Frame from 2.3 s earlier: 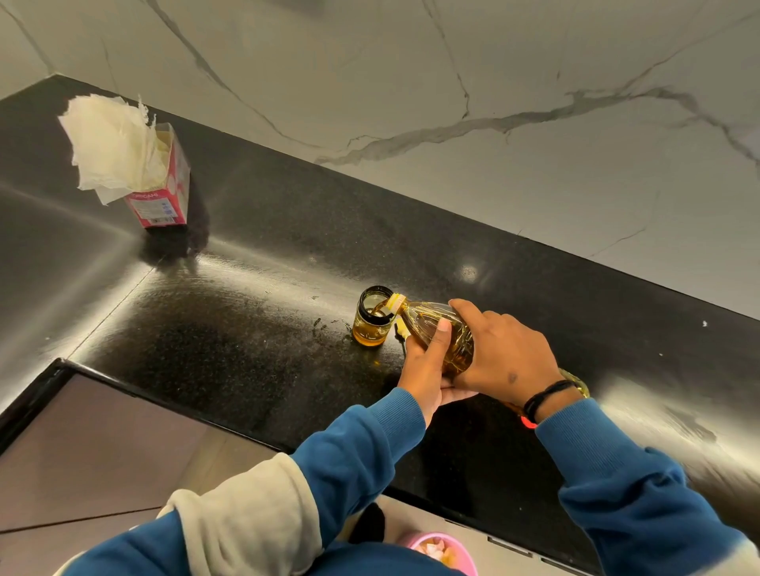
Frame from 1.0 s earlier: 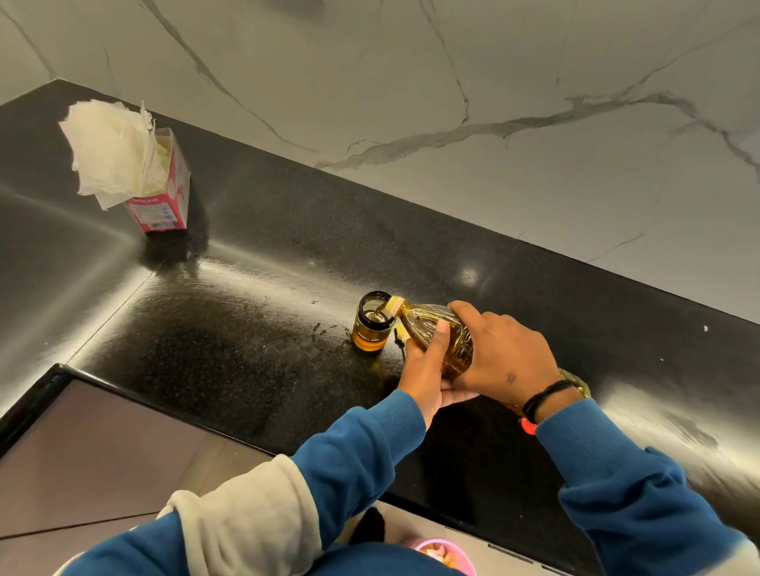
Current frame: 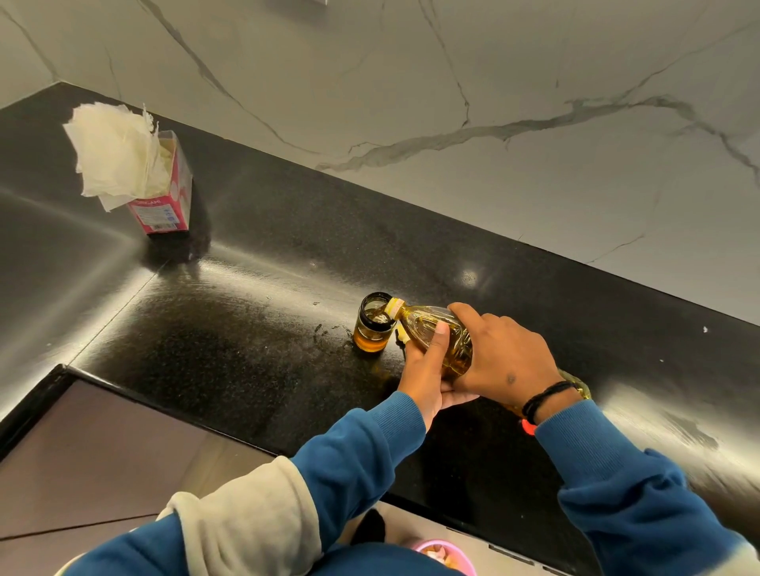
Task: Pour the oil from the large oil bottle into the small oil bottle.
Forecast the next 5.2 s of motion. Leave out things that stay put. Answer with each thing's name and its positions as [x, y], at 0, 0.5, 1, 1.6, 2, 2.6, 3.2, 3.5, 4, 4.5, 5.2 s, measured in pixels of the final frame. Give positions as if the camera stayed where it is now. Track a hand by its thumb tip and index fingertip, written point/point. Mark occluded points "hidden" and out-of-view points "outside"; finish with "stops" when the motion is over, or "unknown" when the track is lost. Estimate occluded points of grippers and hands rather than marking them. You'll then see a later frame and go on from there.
large plastic oil bottle: [477, 352] [477, 352] [477, 351] [477, 351] [477, 350] [474, 350] [457, 354] [452, 354] [457, 334] [529, 331] [547, 356]
left hand: [447, 326]/[432, 325] [447, 327]/[432, 326] [446, 326]/[433, 326] [446, 325]/[432, 325] [446, 325]/[432, 324] [446, 324]/[431, 324] [441, 325]/[419, 323] [441, 324]/[417, 324] [464, 318]/[436, 312] [529, 350]/[505, 307] [546, 378]/[524, 325]
right hand: [440, 372]/[451, 299] [439, 373]/[451, 299] [440, 372]/[451, 299] [440, 370]/[450, 297] [436, 370]/[449, 297] [438, 369]/[450, 297] [432, 377]/[445, 303] [427, 378]/[443, 303] [430, 363]/[461, 289] [483, 339]/[554, 298] [497, 357]/[572, 334]

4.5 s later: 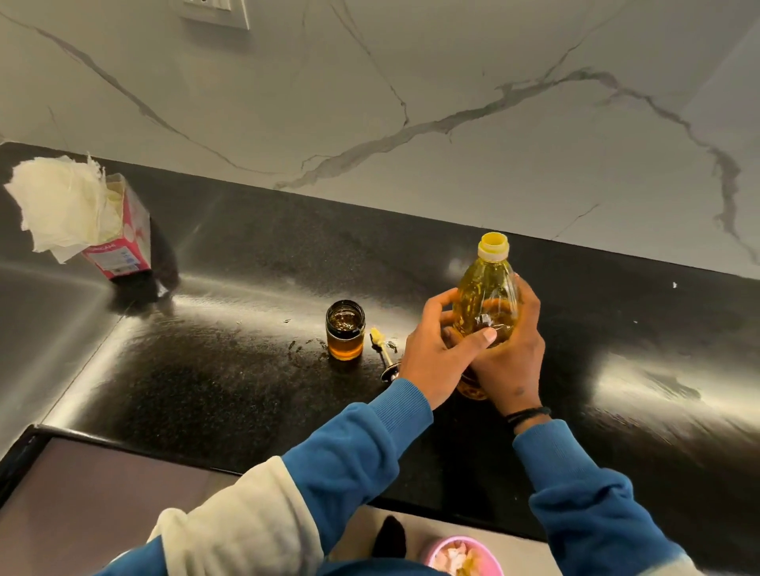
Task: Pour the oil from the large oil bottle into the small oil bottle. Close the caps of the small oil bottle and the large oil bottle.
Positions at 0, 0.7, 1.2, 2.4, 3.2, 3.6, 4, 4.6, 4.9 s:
large plastic oil bottle: [484, 315] [504, 337] stops
black cap with oil brush: [389, 368] [389, 368] [389, 368] [410, 370] [383, 312] [351, 305] [341, 315] stops
left hand: [489, 334]/[462, 295] [510, 358]/[483, 310] [504, 379]/[463, 314] [405, 355]/[413, 347] [356, 363]/[320, 281] [358, 346]/[330, 273] stops
right hand: [446, 330]/[507, 279] [461, 345]/[531, 311] [456, 372]/[534, 353] [403, 375]/[411, 361] [383, 320]/[382, 296] [362, 302]/[345, 291] [348, 307]/[335, 299] [330, 307]/[346, 303] [341, 313]/[342, 301]

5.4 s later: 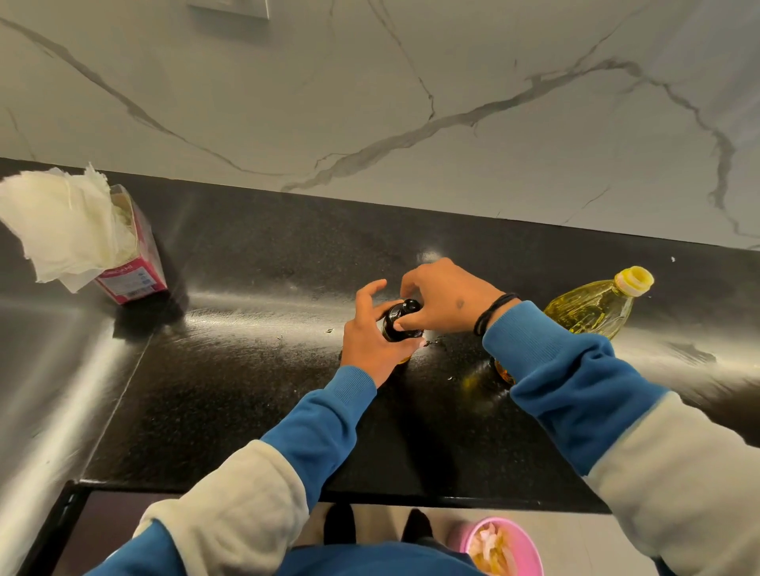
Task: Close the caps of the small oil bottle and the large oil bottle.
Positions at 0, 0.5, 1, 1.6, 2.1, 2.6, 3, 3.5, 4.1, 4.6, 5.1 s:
large plastic oil bottle: [579, 317] [579, 317] [579, 317] [579, 317] [579, 317] [579, 317] [579, 317] [579, 317] [580, 338] [578, 338] [564, 337]
red bottle cap: [569, 390] [569, 390] [569, 390] [569, 390] [569, 390] [567, 391] [603, 380] [690, 264] [653, 278] stops
left hand: [421, 347]/[387, 289] [424, 347]/[388, 288] [468, 342]/[399, 262] [615, 327]/[589, 306] [593, 411]/[595, 391] [568, 404]/[553, 388] [587, 395]/[590, 387] [650, 304]/[634, 290] [610, 294]/[609, 276] [624, 292]/[608, 277] [601, 295]/[596, 283]
right hand: [392, 318]/[406, 299] [394, 307]/[410, 302] [411, 284]/[426, 287] [532, 340]/[554, 352] [624, 406]/[624, 380] [573, 397]/[562, 381] [602, 382]/[605, 373] [677, 273]/[692, 254] [644, 288]/[650, 268] [631, 281]/[648, 278] [626, 276]/[648, 283]

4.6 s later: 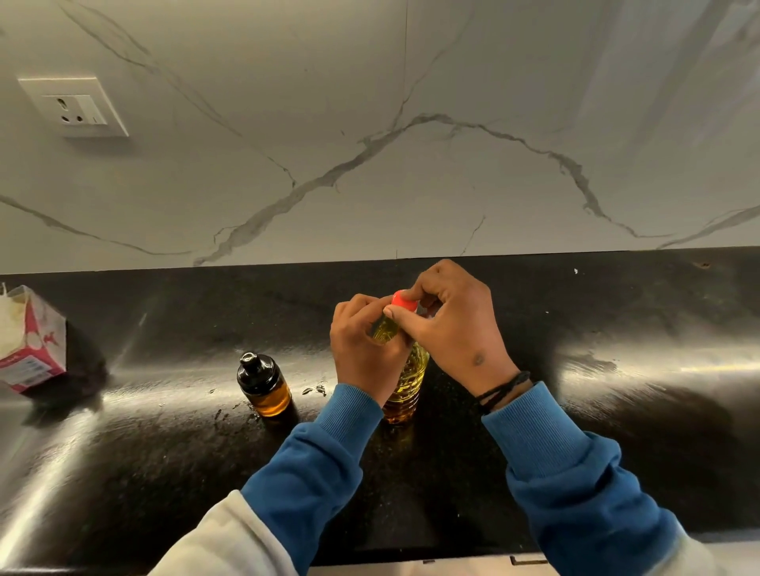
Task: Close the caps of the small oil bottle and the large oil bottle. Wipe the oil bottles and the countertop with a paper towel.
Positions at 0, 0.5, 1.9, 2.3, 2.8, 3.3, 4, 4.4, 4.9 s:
large plastic oil bottle: [405, 366] [404, 367] [402, 369] [388, 364] stops
left hand: [410, 316]/[401, 304] [404, 321]/[395, 311] [408, 316]/[400, 303] [390, 326]/[366, 286] [259, 332]/[251, 317] [63, 341]/[43, 329] outside outside outside
right hand: [390, 306]/[406, 301] [386, 303]/[406, 305] [390, 311]/[399, 297] [355, 287]/[363, 268] [237, 321]/[239, 305] [72, 323]/[86, 292] outside/[19, 333] outside [7, 332]/[7, 341]

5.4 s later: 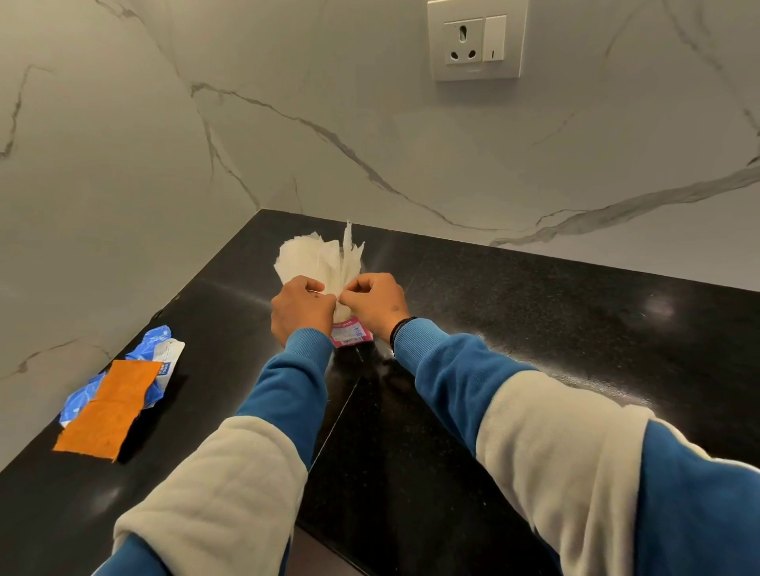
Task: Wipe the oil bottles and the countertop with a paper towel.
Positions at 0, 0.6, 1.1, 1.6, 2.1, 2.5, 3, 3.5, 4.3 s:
white paper towel: [348, 264] [331, 254] [339, 256] [390, 268] [643, 341] outside outside hidden outside
left hand: [325, 290]/[318, 283] [325, 291]/[317, 286] [322, 285]/[308, 283] [372, 261]/[389, 272] [635, 341]/[622, 330] outside outside outside outside
right hand: [347, 296]/[342, 300] [338, 274]/[330, 268] [367, 247]/[378, 247] [448, 268]/[468, 271] [692, 318]/[617, 316] outside outside unknown

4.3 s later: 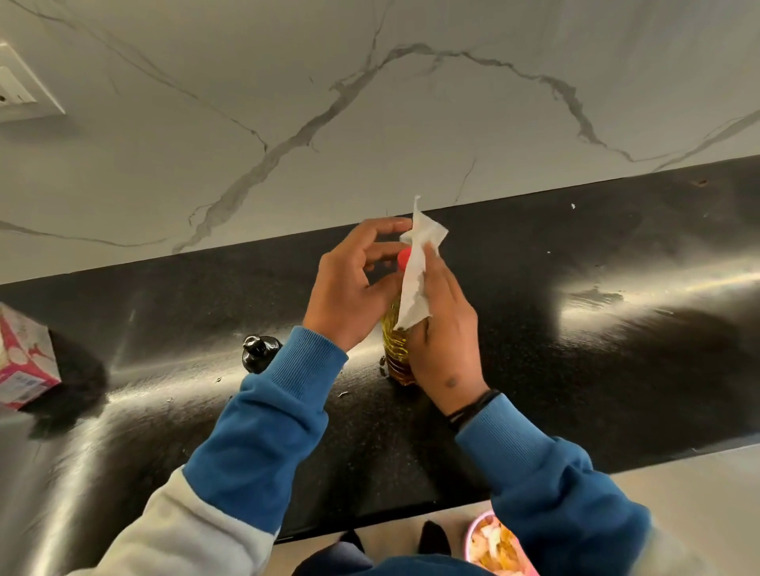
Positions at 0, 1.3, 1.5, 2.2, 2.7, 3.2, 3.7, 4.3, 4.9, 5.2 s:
large plastic oil bottle: [397, 333] [380, 303] [364, 307] [363, 306] [344, 311] [345, 313] [336, 318] [319, 322] stops
red bottle cap: [405, 258] [362, 246] [359, 247] [351, 246] [331, 247] [330, 251] [326, 255] [319, 257] stops
white paper towel: [418, 264] [398, 313] [371, 278] [384, 305] [369, 311] [372, 286] [376, 306] [377, 330] [370, 319] [374, 350]
left hand: [413, 271]/[407, 227] [374, 252]/[369, 231] [357, 263]/[366, 232] [381, 250]/[349, 244] [355, 253]/[339, 224] [361, 248]/[337, 228] [369, 266]/[350, 264] [337, 288]/[352, 264] [341, 297]/[343, 266] [348, 296]/[329, 274]
right hand: [411, 296]/[427, 247] [410, 342]/[410, 293] [396, 323]/[391, 254] [397, 346]/[398, 284] [382, 347]/[379, 291] [368, 307]/[369, 288] [373, 311]/[366, 293] [372, 341]/[357, 345] [354, 329]/[364, 303] [364, 350]/[352, 349]

